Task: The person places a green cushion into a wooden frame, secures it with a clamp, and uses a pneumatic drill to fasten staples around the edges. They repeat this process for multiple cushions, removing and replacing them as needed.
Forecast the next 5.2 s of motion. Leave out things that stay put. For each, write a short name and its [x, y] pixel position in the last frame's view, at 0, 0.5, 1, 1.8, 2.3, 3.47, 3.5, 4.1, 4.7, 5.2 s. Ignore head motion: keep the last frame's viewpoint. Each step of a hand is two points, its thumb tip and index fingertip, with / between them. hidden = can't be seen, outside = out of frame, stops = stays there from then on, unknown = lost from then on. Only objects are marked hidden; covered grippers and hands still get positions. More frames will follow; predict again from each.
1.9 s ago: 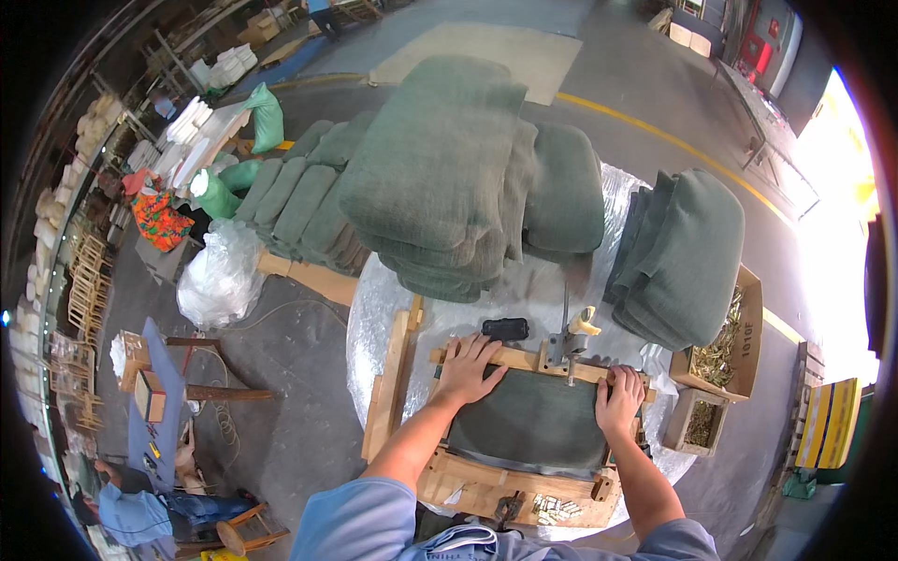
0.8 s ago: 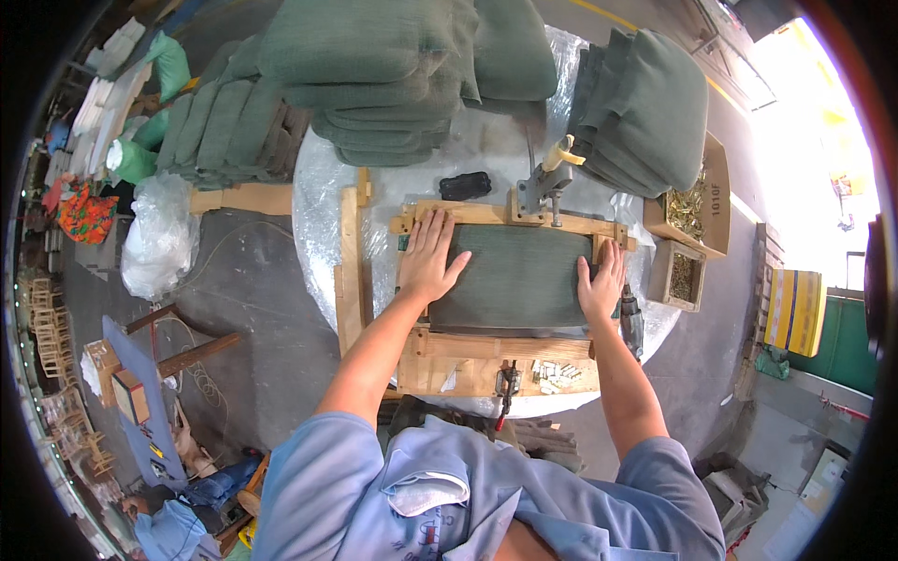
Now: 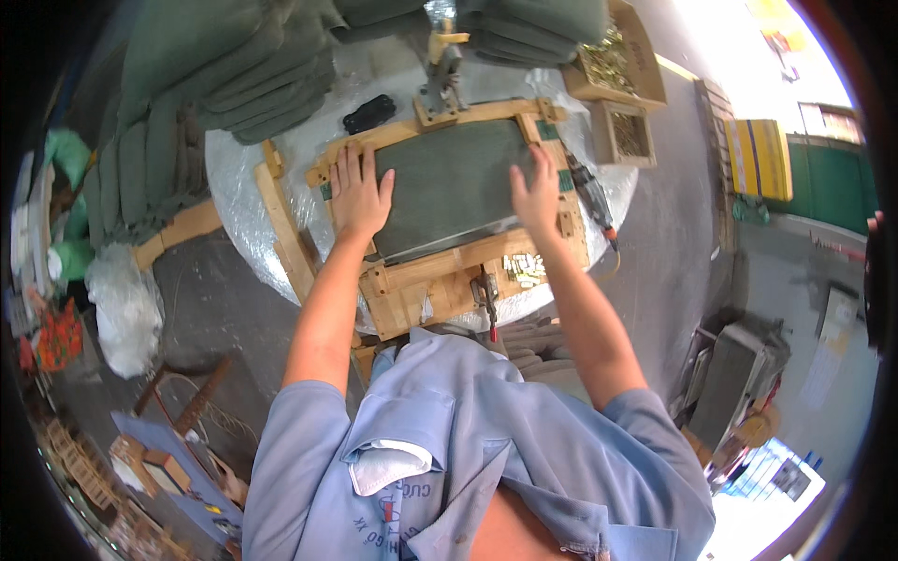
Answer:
red-handled toggle clamp: [488, 300] [486, 296] [482, 292] [487, 289] [495, 282] [486, 289] stops
left hand: [390, 175]/[367, 146] [453, 270]/[459, 243] [453, 269]/[452, 241] [450, 258]/[445, 233] [461, 255]/[458, 207] [437, 197]/[416, 160] [430, 184]/[407, 148] [425, 185]/[408, 154] [412, 185]/[395, 147] [405, 173]/[389, 140]
right hand: [514, 169]/[532, 147] [476, 335]/[493, 317] [476, 330]/[491, 312] [487, 332]/[501, 321] [505, 316]/[513, 315] [529, 183]/[532, 185] [541, 169]/[545, 169] [534, 157]/[551, 131] [503, 139]/[515, 106] [502, 129]/[507, 105]

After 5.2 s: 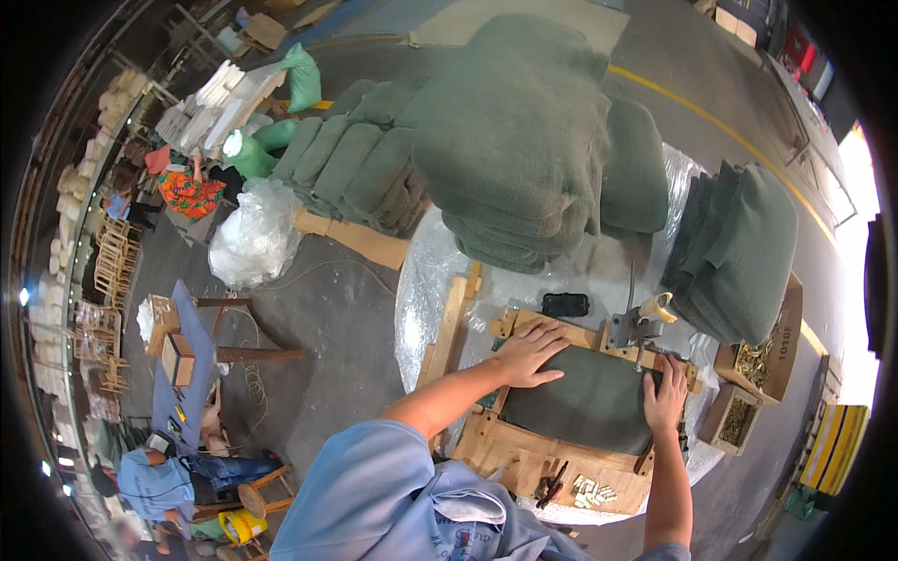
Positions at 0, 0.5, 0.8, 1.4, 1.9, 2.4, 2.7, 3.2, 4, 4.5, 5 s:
long wooden bar with holes: [442, 344] [442, 344] [442, 344] [442, 344] [442, 344] [442, 344] [442, 344] [442, 344] [423, 346] [579, 389] [608, 359]
left hand: [561, 370]/[567, 335] [571, 360]/[574, 331] [574, 354]/[576, 326] [570, 352]/[574, 327] [550, 389]/[555, 351] [552, 385]/[559, 350] [549, 388]/[555, 351] [551, 379]/[556, 349] [429, 375]/[425, 349] [576, 415]/[581, 379] [600, 384]/[609, 352]
right hand: [649, 375]/[665, 356] [650, 367]/[662, 363] [652, 360]/[664, 357] [652, 365]/[664, 359] [658, 399]/[682, 387] [661, 395]/[684, 385] [660, 398]/[683, 387] [649, 404]/[675, 394] [538, 495]/[565, 482] [535, 490]/[562, 477] [539, 487]/[562, 476]

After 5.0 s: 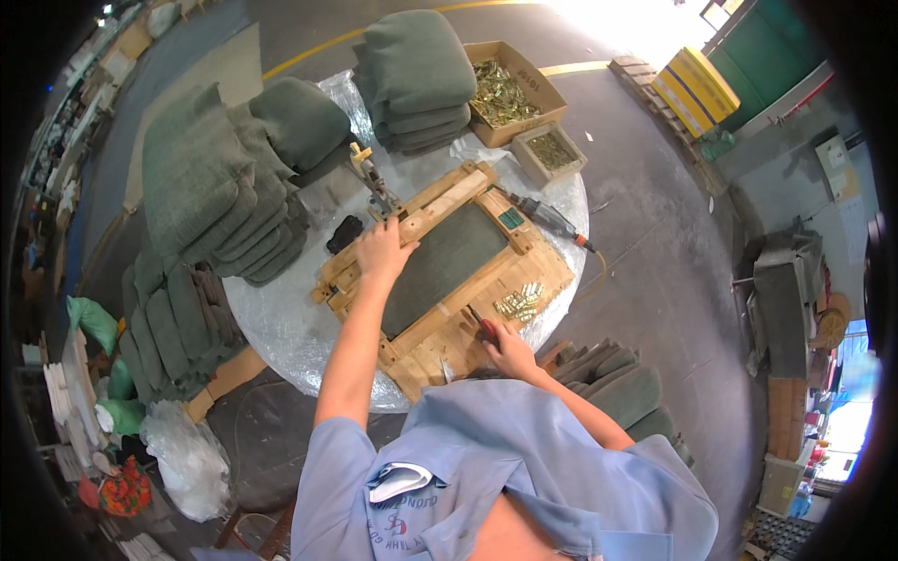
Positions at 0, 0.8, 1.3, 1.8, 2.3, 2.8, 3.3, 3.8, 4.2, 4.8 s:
long wooden bar with holes: [407, 229] [401, 240] [411, 242] [405, 240] [408, 239] [413, 242] [389, 246] [409, 229] stops
yellow-handled toggle clamp: [372, 180] [364, 183] [390, 176] [386, 181] [383, 184] [390, 184] [385, 187] stops
left hand: [416, 244]/[395, 222] [400, 258]/[385, 247] [414, 262]/[398, 249] [403, 254]/[390, 240] [400, 254]/[386, 241] [403, 257]/[390, 243] [369, 288]/[346, 281] [326, 319]/[335, 331] [328, 327]/[335, 340] [422, 287]/[435, 287]
right hand: [486, 345]/[489, 321] [366, 146]/[371, 131] [345, 140]/[352, 134] [338, 139]/[354, 139] [331, 148]/[341, 160] [354, 161]/[360, 159] [354, 141]/[366, 160] [494, 182]/[498, 181] [491, 189]/[496, 183] [533, 274]/[526, 262]

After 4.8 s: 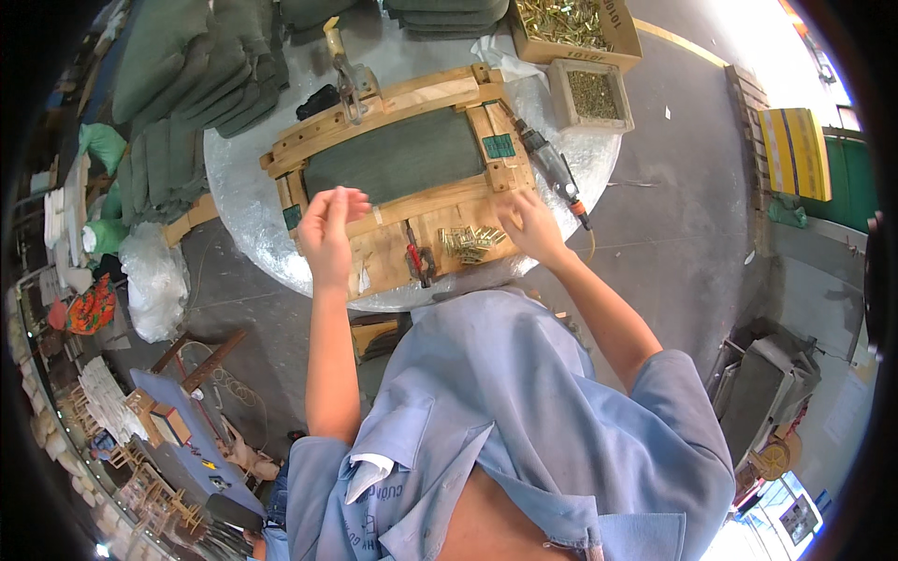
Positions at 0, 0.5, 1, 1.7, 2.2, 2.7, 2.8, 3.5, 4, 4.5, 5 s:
small brass clip: hidden hidden hidden [503, 224] [506, 214] [444, 152] [454, 132] [482, 125] hidden hidden hidden
small brass clip: hidden hidden hidden [504, 226] [508, 216] [441, 154] [447, 154] [447, 154] [443, 151] [393, 161] [311, 176]
right hand: [504, 219]/[502, 203] [504, 241]/[502, 222] [497, 246]/[501, 235] [498, 234]/[504, 228] [507, 219]/[509, 216] [440, 159]/[447, 154] [456, 137]/[461, 132] [485, 137]/[485, 129] [453, 151]/[455, 140] [403, 149]/[410, 148] [325, 173]/[334, 173]

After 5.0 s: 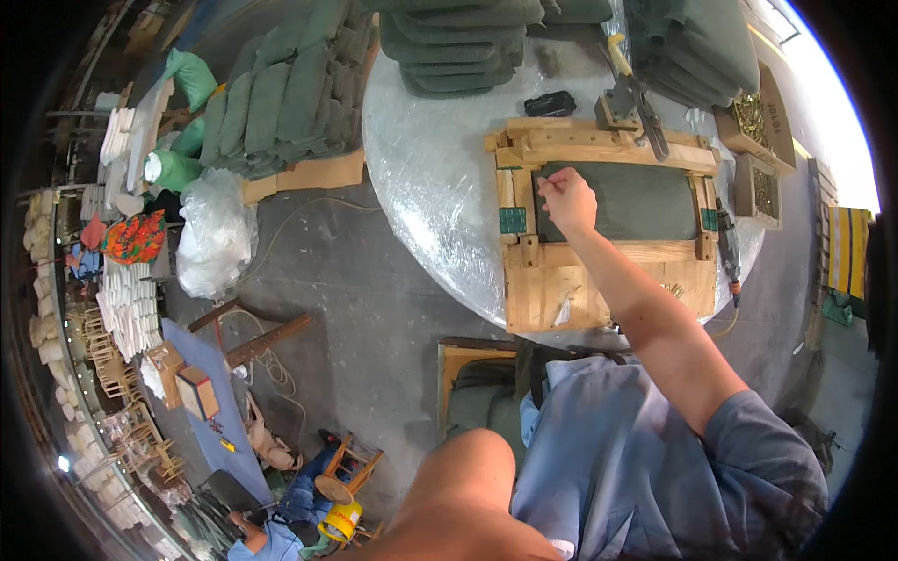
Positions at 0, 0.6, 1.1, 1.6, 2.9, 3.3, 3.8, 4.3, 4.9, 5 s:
pneumatic screwdriver: [728, 250] [728, 250] [728, 250] [717, 237] [752, 326] [787, 332] [804, 251] [801, 258] [812, 331] [812, 338]
right hand: [541, 185]/[547, 188] [544, 190]/[552, 188] [636, 239]/[632, 237] [705, 242]/[718, 224] [716, 370]/[717, 339] [761, 346]/[775, 272] [785, 224]/[793, 217] [784, 225]/[793, 222] [795, 323]/[800, 279] [793, 330]/[798, 285]

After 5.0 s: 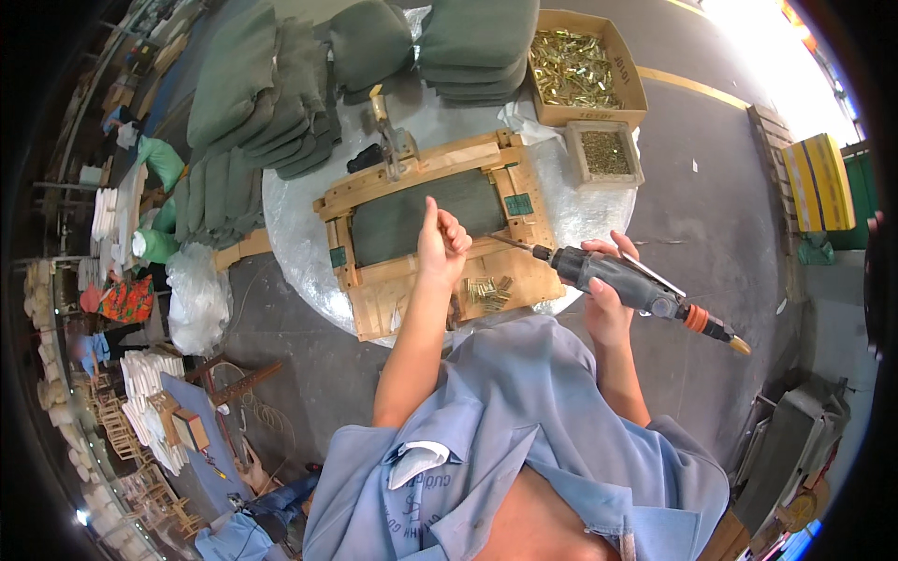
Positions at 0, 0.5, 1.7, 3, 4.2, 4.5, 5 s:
pneumatic screwdriver: [626, 283] [624, 242] [580, 283] [588, 285] [593, 271] [587, 266] [590, 260]
left hand: [424, 200]/[454, 214] [440, 234]/[450, 240] [461, 225]/[488, 231] [471, 257]/[474, 250] [480, 272]/[482, 261] [479, 270]/[481, 260] [455, 261]/[477, 262]
right hand: [592, 282]/[611, 229] [586, 215]/[618, 189] [575, 269]/[591, 235] [570, 272]/[582, 235] [574, 265]/[583, 226] [569, 262]/[578, 223] [581, 253]/[583, 219]

